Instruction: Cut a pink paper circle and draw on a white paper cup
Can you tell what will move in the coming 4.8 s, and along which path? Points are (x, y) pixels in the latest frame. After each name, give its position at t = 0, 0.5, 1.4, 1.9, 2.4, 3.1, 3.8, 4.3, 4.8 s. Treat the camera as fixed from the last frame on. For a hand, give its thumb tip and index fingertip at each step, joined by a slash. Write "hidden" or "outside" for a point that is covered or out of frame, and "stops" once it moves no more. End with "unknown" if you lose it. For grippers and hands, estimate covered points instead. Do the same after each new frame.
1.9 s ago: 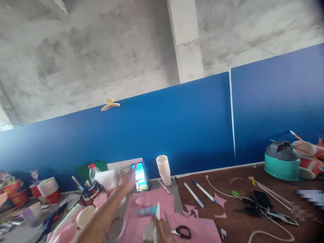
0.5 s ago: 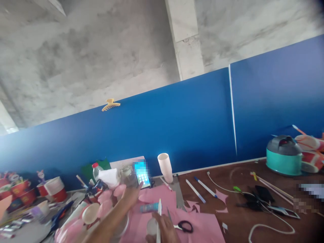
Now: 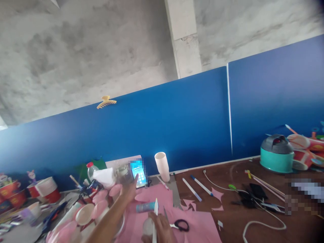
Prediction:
left hand: (134, 190)/(137, 175) (132, 194)/(138, 181) (131, 191)/(137, 177) (136, 196)/(139, 184) (133, 193)/(138, 179) (132, 189)/(136, 176) (137, 195)/(141, 184) (129, 191)/(135, 177) (130, 192)/(138, 181)

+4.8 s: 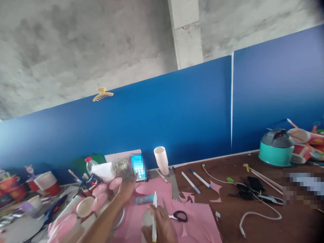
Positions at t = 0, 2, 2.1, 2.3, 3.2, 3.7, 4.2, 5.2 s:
white paper cup with yellow coloring: (148, 219) (152, 227) (153, 225) (155, 227) (143, 223) (143, 225) (145, 226) (145, 222)
white marker with yellow end: (154, 215) (164, 208) (163, 207) (164, 209) (162, 212) (157, 223) (159, 217) (160, 216)
left hand: (129, 185)/(137, 174) outside/(149, 205) outside/(149, 207) outside/(151, 211) (147, 233)/(136, 208) (150, 234)/(139, 206) (149, 234)/(137, 209) (147, 233)/(139, 204)
right hand: (143, 227)/(146, 206) (155, 211)/(156, 198) (156, 212)/(157, 199) (157, 209)/(155, 200) (157, 214)/(156, 201) (152, 231)/(149, 211) (154, 227)/(151, 208) (154, 211)/(158, 218)

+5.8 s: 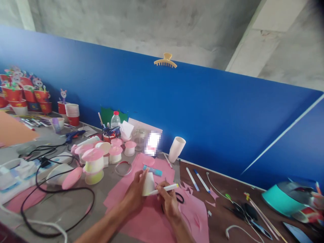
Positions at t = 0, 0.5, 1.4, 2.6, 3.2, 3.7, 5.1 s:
white marker with yellow end: (164, 190) (169, 187) hidden (166, 190) (166, 189) (171, 186) (169, 187)
right hand: (158, 186)/(158, 192) (163, 181)/(165, 189) unknown

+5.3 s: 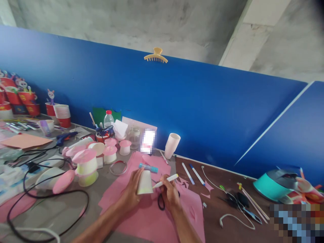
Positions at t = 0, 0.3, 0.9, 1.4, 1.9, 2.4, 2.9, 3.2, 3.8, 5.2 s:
white paper cup with yellow coloring: (145, 183) (145, 183) (145, 182) (141, 177) (146, 179) (142, 180) (144, 181) stops
white marker with yellow end: (166, 181) (164, 182) (170, 178) (161, 184) (158, 188) (168, 180) (161, 180) (160, 182) (161, 181) (158, 184)
left hand: (144, 186)/(143, 169) (146, 188)/(144, 169) (146, 187)/(142, 168) (143, 181)/(136, 165) (145, 187)/(138, 166) (143, 185)/(140, 167) (141, 185)/(142, 169) (142, 185)/(142, 169) stops
right hand: (160, 177)/(164, 185) (159, 178)/(162, 186) (168, 172)/(164, 177) (154, 182)/(153, 175) (156, 186)/(151, 177) (162, 176)/(159, 174) (159, 177)/(157, 182) (156, 178)/(154, 186) (158, 178)/(156, 185) (153, 182)/(151, 189)

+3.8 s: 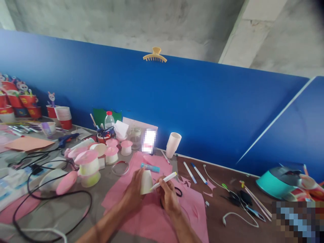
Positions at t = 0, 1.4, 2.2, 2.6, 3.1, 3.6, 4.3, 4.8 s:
white marker with yellow end: (164, 181) (161, 184) (160, 185) (159, 186) (159, 188) (166, 183) (160, 188) (158, 188)
left hand: (145, 186)/(145, 169) (145, 186)/(146, 170) (145, 185)/(147, 171) (145, 186)/(146, 170) (145, 187)/(146, 170) (145, 188)/(146, 170) (144, 183)/(139, 166) (146, 185)/(141, 166)
right hand: (160, 178)/(158, 185) (155, 181)/(153, 189) (155, 182)/(153, 190) (153, 184)/(151, 191) (152, 186)/(149, 189) (160, 179)/(156, 187) (155, 186)/(153, 177) (156, 186)/(153, 174)

